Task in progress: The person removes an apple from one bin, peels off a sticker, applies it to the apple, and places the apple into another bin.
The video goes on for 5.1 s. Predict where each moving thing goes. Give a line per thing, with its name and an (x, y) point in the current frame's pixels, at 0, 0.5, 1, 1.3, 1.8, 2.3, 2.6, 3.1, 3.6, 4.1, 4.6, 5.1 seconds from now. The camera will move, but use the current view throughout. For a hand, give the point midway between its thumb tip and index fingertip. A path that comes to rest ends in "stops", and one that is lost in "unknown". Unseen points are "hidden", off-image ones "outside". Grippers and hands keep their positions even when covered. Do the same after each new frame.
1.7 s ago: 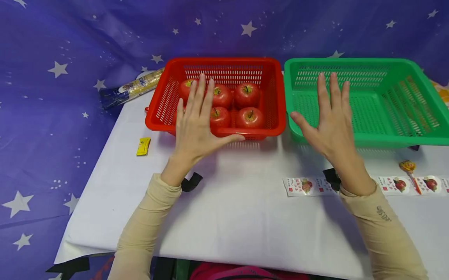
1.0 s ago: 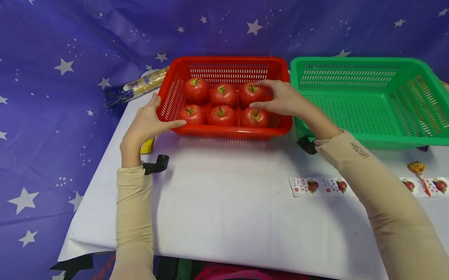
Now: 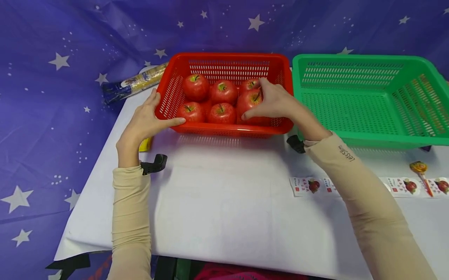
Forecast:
red apple: (253, 104) (266, 120) (268, 159) (270, 166) (270, 168) (272, 172) (272, 172) (272, 172) (272, 172) (271, 169) (274, 160) (277, 159)
strip of apple stickers: (375, 187) (375, 187) (375, 187) (375, 187) (389, 186) (379, 173) (375, 171) (361, 173) (348, 172) stops
white apple-print sticker: (307, 186) (307, 186) (307, 186) (307, 186) (307, 186) (308, 179) (311, 170) (310, 168) (305, 161) (299, 154) (292, 159) (294, 157)
left hand: (169, 103) (169, 104) (266, 163) (272, 168) (271, 171) (314, 171) (318, 169) (314, 165) (302, 161) (285, 163) (282, 152) (285, 154)
right hand: (247, 102) (257, 119) (262, 149) (277, 160) (319, 183) (316, 168) (325, 167) (318, 165) unknown

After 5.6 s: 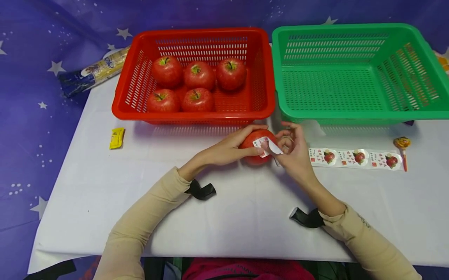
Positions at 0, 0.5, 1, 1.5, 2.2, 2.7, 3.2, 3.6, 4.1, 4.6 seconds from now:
red apple: (259, 147) (263, 148) (266, 150) (267, 154) (288, 159) (341, 23) (298, 59) (295, 64) (294, 68) (297, 70)
white apple-print sticker: (267, 146) (272, 143) (271, 148) (273, 153) (303, 168) (350, 28) (297, 66) (291, 76) (294, 78) (297, 81)
left hand: (264, 140) (268, 140) (269, 143) (271, 151) (299, 91) stops
right hand: (271, 137) (269, 132) (273, 131) (265, 150) (288, 158) (340, 25) (300, 55) (293, 62) (293, 60) (256, 34)

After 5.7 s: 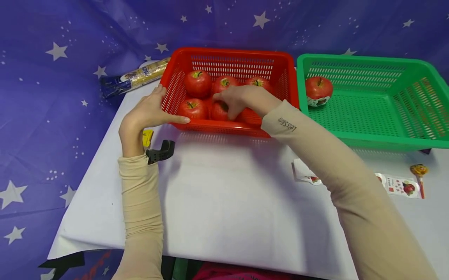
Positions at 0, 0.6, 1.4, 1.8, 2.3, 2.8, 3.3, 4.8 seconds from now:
red apple: (224, 110) (245, 100) (268, 174) (271, 173) (279, 173) stops
strip of apple stickers: (344, 180) (344, 180) (344, 180) (344, 180) (344, 180) (362, 182) (361, 182) (345, 172)
white apple-print sticker: (309, 179) (309, 179) (309, 179) (309, 179) (309, 179) (309, 179) (309, 179) (315, 162)
left hand: (175, 100) (178, 105) (178, 109) (178, 109) (251, 130) (311, 174) (306, 190) (311, 163)
right hand: (218, 108) (238, 102) (256, 171) (258, 167) (317, 162) (334, 168) (331, 170) (322, 174)

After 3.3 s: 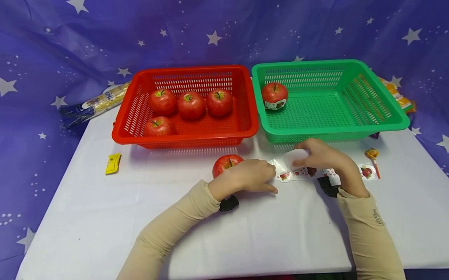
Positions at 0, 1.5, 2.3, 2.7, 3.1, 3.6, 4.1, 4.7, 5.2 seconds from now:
red apple: (229, 170) (229, 170) (229, 170) (229, 170) (229, 170) (219, 170) (225, 173) (224, 174) (220, 173)
strip of apple stickers: (316, 171) (301, 164) (301, 161) (303, 150) (295, 149) (299, 151) stops
white apple-print sticker: (282, 176) (281, 160) (283, 160) (361, 143) (309, 159) (269, 157) (249, 168) (249, 169) (242, 173)
left hand: (272, 187) (272, 160) (272, 157) (263, 154) (267, 155) (228, 175) (238, 169) (239, 168) (234, 170)
right hand: (292, 164) (283, 169) (292, 162) (363, 147) (304, 156) (267, 158) (240, 166) (239, 167) (236, 166)

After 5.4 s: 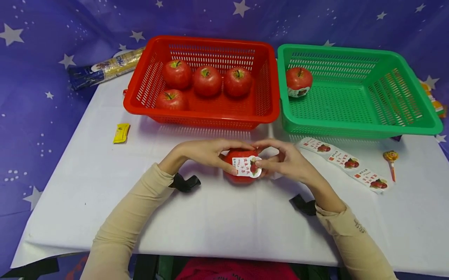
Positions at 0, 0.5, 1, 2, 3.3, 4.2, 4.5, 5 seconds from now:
red apple: (241, 166) (242, 168) (244, 169) (329, 120) (327, 84) stops
white apple-print sticker: (247, 166) (246, 171) (248, 171) (337, 134) (326, 92) (331, 90) stops
left hand: (245, 162) (247, 167) (252, 167) (302, 94) (303, 102) (195, 77) (148, 98) (149, 98)
right hand: (254, 157) (247, 166) (248, 162) (330, 118) (331, 81) (286, 36) (217, 52) (174, 99)

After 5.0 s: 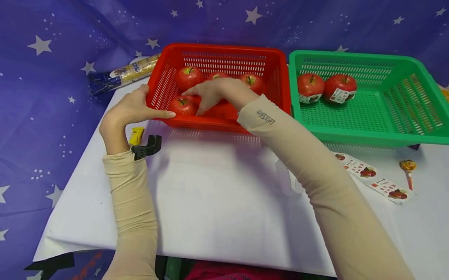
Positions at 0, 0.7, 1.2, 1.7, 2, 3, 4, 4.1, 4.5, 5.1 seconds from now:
red apple: (184, 107) (184, 105) (189, 103) (210, 100) (230, 123) (252, 163) stops
strip of apple stickers: (339, 158) (339, 158) (339, 158) (339, 158) (339, 158) (339, 158) (343, 152) (343, 155) (319, 183) (313, 170)
left hand: (163, 103) (165, 104) (163, 101) (166, 106) (166, 106) (249, 157) (295, 168) (298, 167) (296, 176) (317, 163)
right hand: (187, 104) (175, 105) (187, 103) (206, 102) (226, 125) (252, 161) (301, 170) (299, 172) (319, 164) (314, 164)

